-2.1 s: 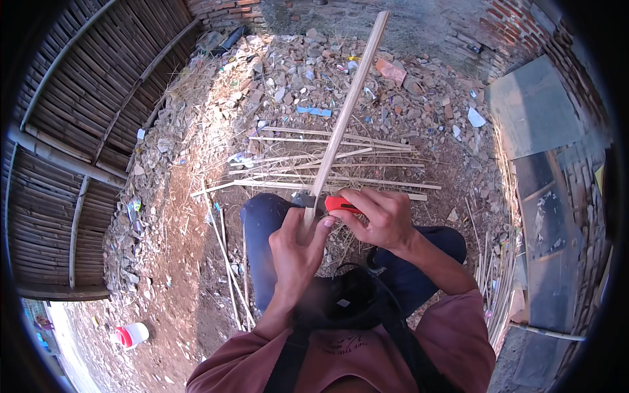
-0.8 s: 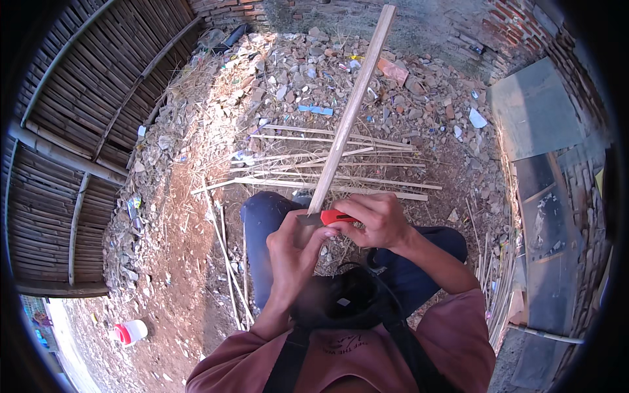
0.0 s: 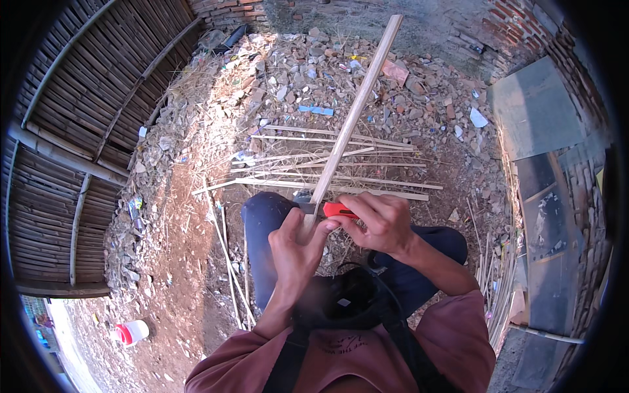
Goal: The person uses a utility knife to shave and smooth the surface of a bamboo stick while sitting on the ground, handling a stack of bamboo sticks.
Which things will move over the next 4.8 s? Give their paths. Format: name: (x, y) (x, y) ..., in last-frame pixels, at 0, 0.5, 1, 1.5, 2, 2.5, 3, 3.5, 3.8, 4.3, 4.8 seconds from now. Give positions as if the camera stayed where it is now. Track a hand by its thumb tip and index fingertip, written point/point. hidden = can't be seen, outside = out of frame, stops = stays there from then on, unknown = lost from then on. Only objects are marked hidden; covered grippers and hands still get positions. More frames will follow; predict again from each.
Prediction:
long flat bamboo strip: (345, 136) (344, 137) (344, 178) (337, 145) (342, 133) (342, 133) (344, 137) (342, 162) (346, 161) (357, 150) (356, 151)
red utility knife: (339, 209) (342, 204) (418, 132) (355, 197) (341, 214) (340, 211) (342, 210) (382, 158) (386, 159) (382, 167) (380, 167)
left hand: (333, 219)/(310, 230) (326, 216)/(316, 218) (323, 238)/(316, 238) (324, 222)/(311, 212) (332, 224)/(319, 215) (335, 220)/(319, 220) (340, 220)/(316, 232) (333, 230)/(316, 242) (336, 230)/(318, 237) (350, 206)/(332, 209) (340, 205)/(335, 215)
right hand: (336, 218)/(341, 200) (336, 213)/(345, 194) (409, 131)/(414, 123) (346, 205)/(352, 186) (335, 222)/(340, 206) (337, 219)/(340, 202) (338, 216)/(345, 199) (372, 163)/(381, 151) (374, 165)/(382, 154) (369, 174)/(378, 158) (374, 168)/(383, 156)

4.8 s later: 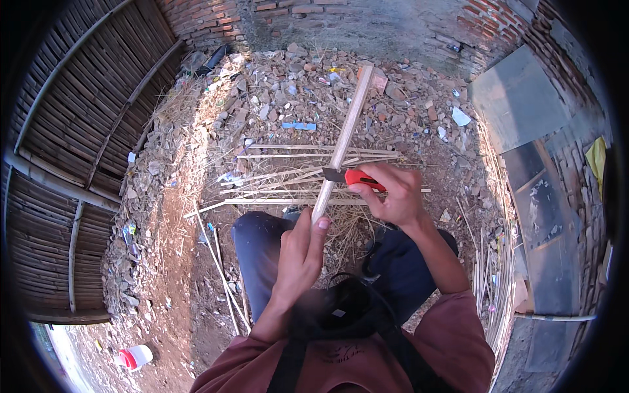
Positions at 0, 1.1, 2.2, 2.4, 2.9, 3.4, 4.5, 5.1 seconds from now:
long flat bamboo strip: (335, 165) (325, 193) (323, 165) (323, 167) (325, 187) (331, 207) (329, 205) (307, 180)
red utility knife: (360, 179) (375, 168) (327, 216) (328, 211) (357, 172) (401, 121) (372, 159) (334, 212)
left hand: (323, 219)/(320, 228) (303, 240)/(305, 261) (326, 224)/(314, 218) (326, 221)/(313, 222) (320, 233)/(312, 243) (316, 247)/(313, 255) (327, 253)/(316, 248) (299, 256)/(297, 251)
right hand: (353, 180)/(361, 168) (367, 174)/(366, 165) (321, 227)/(328, 207) (321, 221)/(329, 203) (348, 178)/(355, 166) (394, 124)/(399, 124) (350, 166)/(346, 169) (328, 220)/(330, 203)

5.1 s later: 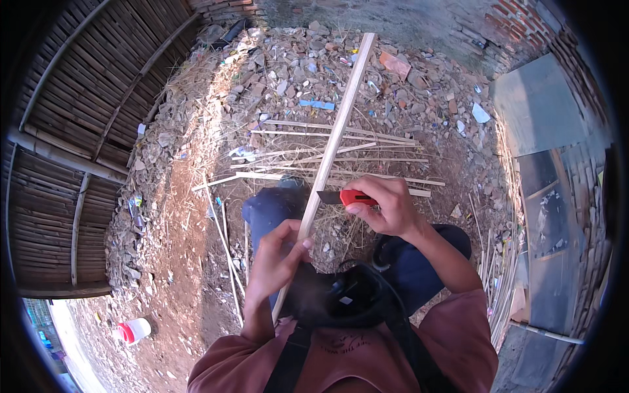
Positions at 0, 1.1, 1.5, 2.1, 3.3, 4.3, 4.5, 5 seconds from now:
long flat bamboo strip: (327, 160) (341, 137) (341, 137) (345, 137) (336, 132) (341, 161) (344, 167) (337, 183)
red utility knife: (355, 197) (333, 218) (335, 212) (352, 190) (336, 209) (378, 149) (402, 124) (442, 115)
left hand: (313, 240)/(310, 234) (331, 229)/(320, 219) (334, 220)/(321, 216) (327, 218)/(317, 218) (325, 218)/(316, 217) (316, 226)/(315, 228) (313, 231)/(311, 237) (305, 247)/(303, 250)
right hand: (348, 205)/(351, 187) (328, 226)/(332, 208) (335, 219)/(335, 202) (344, 195)/(353, 179) (330, 217)/(335, 201) (366, 155)/(375, 144) (392, 125)/(396, 119) (441, 110)/(442, 114)

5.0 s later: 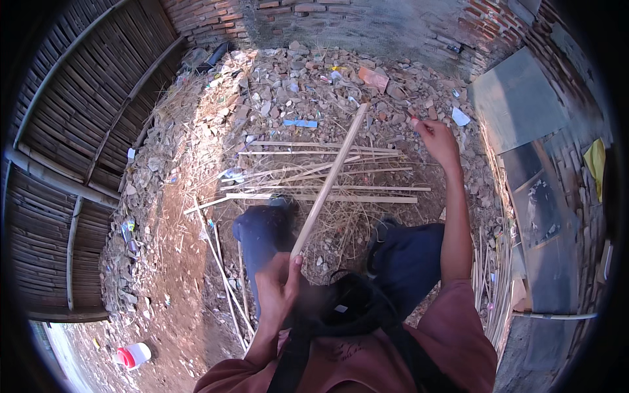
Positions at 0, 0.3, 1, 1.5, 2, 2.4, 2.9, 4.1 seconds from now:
long flat bamboo strip: (323, 195) (312, 173) (321, 149) (321, 152) (318, 151) (324, 167) (319, 163) (316, 152)
red utility knife: (419, 122) (393, 132) (327, 222) (323, 221) (322, 216) (367, 153) (342, 196) (323, 213)
left hand: (299, 257)/(296, 261) (302, 241)/(294, 243) (325, 236)/(312, 230) (320, 231)/(313, 230) (319, 224)/(308, 227) (321, 232)/(307, 245) (316, 240)/(309, 244) (317, 224)/(307, 224)
right hand: (417, 117)/(418, 121) (386, 136)/(386, 135) (319, 235)/(324, 218) (318, 231)/(321, 215) (320, 225)/(319, 209) (355, 159)/(360, 149) (332, 206)/(334, 189) (322, 222)/(324, 204)

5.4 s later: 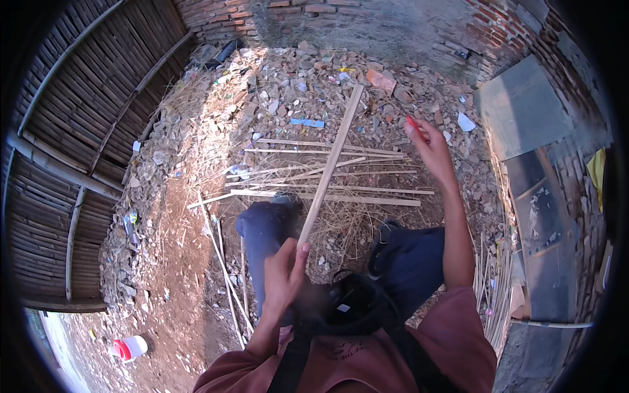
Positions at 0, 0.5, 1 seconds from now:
long flat bamboo strip: (325, 179) (340, 162) (335, 144)
red utility knife: (414, 126) (366, 170) (341, 210)
left hand: (304, 243)/(300, 258) (313, 229)/(327, 231) (316, 229)/(316, 215)
right hand: (406, 129)/(407, 126) (363, 178)/(357, 170) (336, 221)/(340, 205)

